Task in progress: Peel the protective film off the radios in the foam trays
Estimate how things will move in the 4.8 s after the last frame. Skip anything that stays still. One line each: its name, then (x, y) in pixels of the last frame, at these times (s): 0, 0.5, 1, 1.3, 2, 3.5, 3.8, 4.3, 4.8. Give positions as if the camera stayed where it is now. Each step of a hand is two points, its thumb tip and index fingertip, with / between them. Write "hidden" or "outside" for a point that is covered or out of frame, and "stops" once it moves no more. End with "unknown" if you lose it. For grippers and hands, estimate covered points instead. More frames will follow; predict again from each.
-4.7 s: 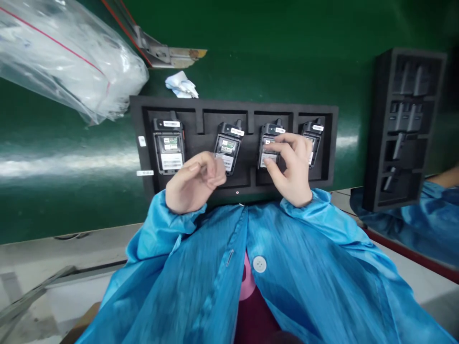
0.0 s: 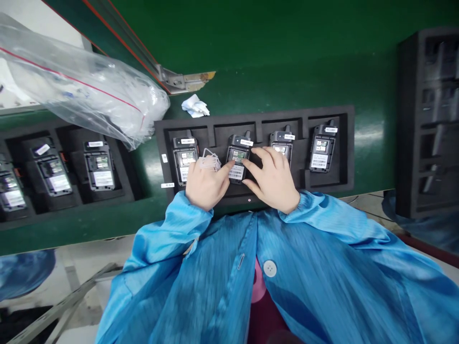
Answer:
bunch of clear plastic gaskets: (209, 160) (220, 162) (215, 162) (208, 150) (155, 163) (144, 222) (148, 206) (136, 188) (155, 176)
clear plastic gasket: hidden hidden hidden hidden hidden hidden (186, 186) (200, 180) (206, 161)
left hand: (226, 173)/(232, 159) (234, 177)/(243, 162) (234, 175)/(239, 157) (233, 166)/(232, 150) (194, 169)/(187, 153) (137, 228)/(144, 219) (142, 211)/(151, 190) (143, 186)/(144, 169) (180, 185)/(187, 172)
right hand: (246, 181)/(245, 160) (248, 176)/(246, 154) (244, 177)/(245, 154) (241, 176)/(246, 153) (254, 179)/(251, 166) (177, 194)/(178, 190) (173, 196)/(176, 197) (182, 179)/(187, 180) (197, 156)/(204, 157)

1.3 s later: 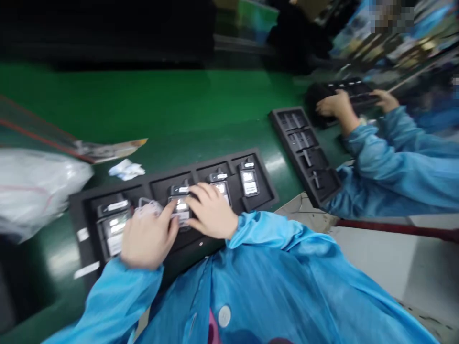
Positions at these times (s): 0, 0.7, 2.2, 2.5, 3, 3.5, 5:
bunch of clear plastic gaskets: (147, 207) (71, 244) (45, 330) (54, 305) (34, 289) (71, 261) (87, 245)
clear plastic gasket: hidden hidden hidden (100, 270) (124, 250) (141, 220) (138, 222)
left hand: (177, 214)/(175, 199) (131, 233)/(121, 218) outside/(45, 325) (42, 318)/(60, 282) (46, 282)/(50, 258) (111, 258)/(121, 239) (132, 241)/(123, 221)
right hand: (186, 222)/(187, 199) (200, 221)/(195, 210) (103, 271)/(104, 267) (96, 275)/(101, 276) (110, 251)/(117, 249) (134, 217)/(143, 215) (147, 231)/(136, 215)

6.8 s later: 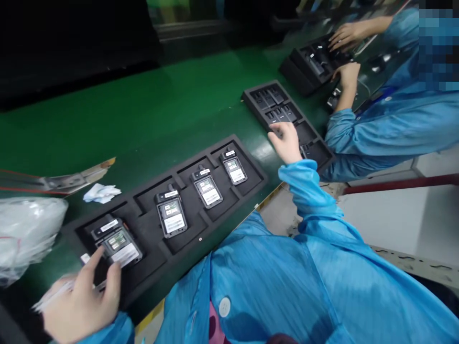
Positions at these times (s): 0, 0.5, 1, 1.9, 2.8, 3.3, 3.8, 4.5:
bunch of clear plastic gaskets: (52, 297) hidden hidden (221, 171) (222, 171) (221, 170) (203, 177) (193, 190)
black radio battery cover: hidden hidden (292, 123) (239, 161) stops
black radio battery cover: hidden hidden hidden (302, 154) (302, 154) (302, 154) (307, 151) (312, 148)
right hand: (269, 135)/(271, 128) (290, 128)/(293, 127) (291, 125)/(290, 111) (239, 162)/(234, 150) (238, 164)/(230, 156) (242, 161)/(232, 157) (290, 145)/(290, 130) (309, 144)/(310, 136)

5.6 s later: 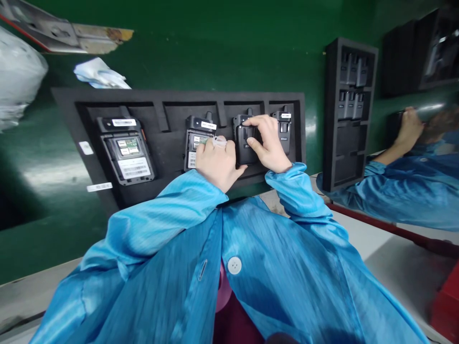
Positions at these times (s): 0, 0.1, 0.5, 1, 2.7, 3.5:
bunch of clear plastic gaskets: (219, 142) (219, 143) (220, 143) (220, 143) (167, 162) (173, 161)
left hand: (242, 164)/(230, 151) (242, 164)/(230, 151) (242, 164)/(230, 151) (241, 164)/(230, 151) (209, 176)/(190, 169) (206, 176)/(191, 167)

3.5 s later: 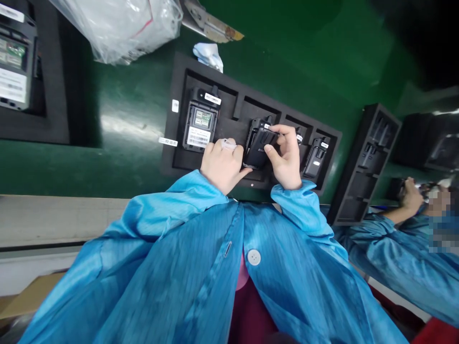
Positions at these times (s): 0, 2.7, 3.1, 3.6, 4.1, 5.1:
bunch of clear plastic gaskets: (227, 145) (140, 130) (158, 133) (160, 132) (160, 134) (127, 137)
black radio battery cover: hidden (314, 103) (205, 124) (206, 129) (203, 130) (198, 126)
black foam tray of radios: (255, 137) (255, 137) (255, 137) (255, 137) (255, 137) (278, 154)
left hand: (249, 168)/(238, 156) (200, 151)/(183, 126) (204, 153)/(186, 123) (204, 153)/(186, 124) (203, 152)/(186, 123) (173, 152)/(161, 146)
right hand: (268, 146)/(271, 131) (305, 101)/(323, 72) (202, 116)/(204, 98) (202, 120)/(204, 102) (201, 122)/(199, 110) (284, 194)/(295, 184)

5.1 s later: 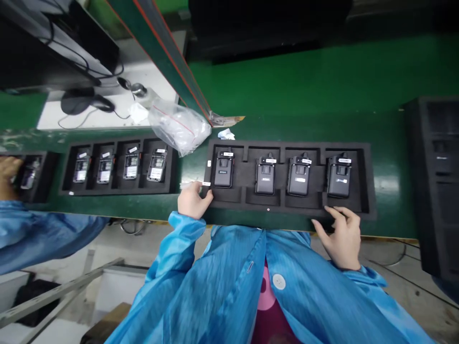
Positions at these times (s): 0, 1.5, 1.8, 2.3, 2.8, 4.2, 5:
bunch of clear plastic gaskets: (188, 185) (151, 186) (170, 201) (229, 207) hidden hidden hidden
black radio battery cover: (339, 180) (363, 94) (370, 93) (382, 93) stops
black radio battery cover: (298, 179) (328, 95) (333, 94) (342, 94) stops
black radio battery cover: (265, 178) (297, 97) (302, 95) (309, 93) stops
black radio battery cover: (224, 171) (259, 93) (264, 92) (268, 90) stops
black foam tray of radios: (287, 179) (314, 96) (319, 95) stops
black foam tray of radios: (118, 167) (100, 175) (121, 182) (162, 198) (158, 207) (220, 194) (245, 181)
clear zip bag of gaskets: (179, 126) (179, 126) (179, 126) (179, 126) (190, 125) (169, 107) (169, 107)
crumpled white-blue cloth: (226, 135) (226, 135) (226, 135) (226, 135) hidden (258, 94) (285, 134)
left hand: (210, 190)/(204, 188) (173, 186)/(166, 186) (190, 204)/(182, 207) (250, 222)/(238, 214) (234, 212)/(232, 202) (157, 201)/(156, 196) (198, 180)/(194, 170)
right hand: (315, 220)/(326, 207) (340, 132)/(360, 111) (354, 133)/(365, 112) (278, 126)/(278, 105) (154, 102)/(162, 113) (257, 100)/(257, 101) (281, 130)/(286, 137)

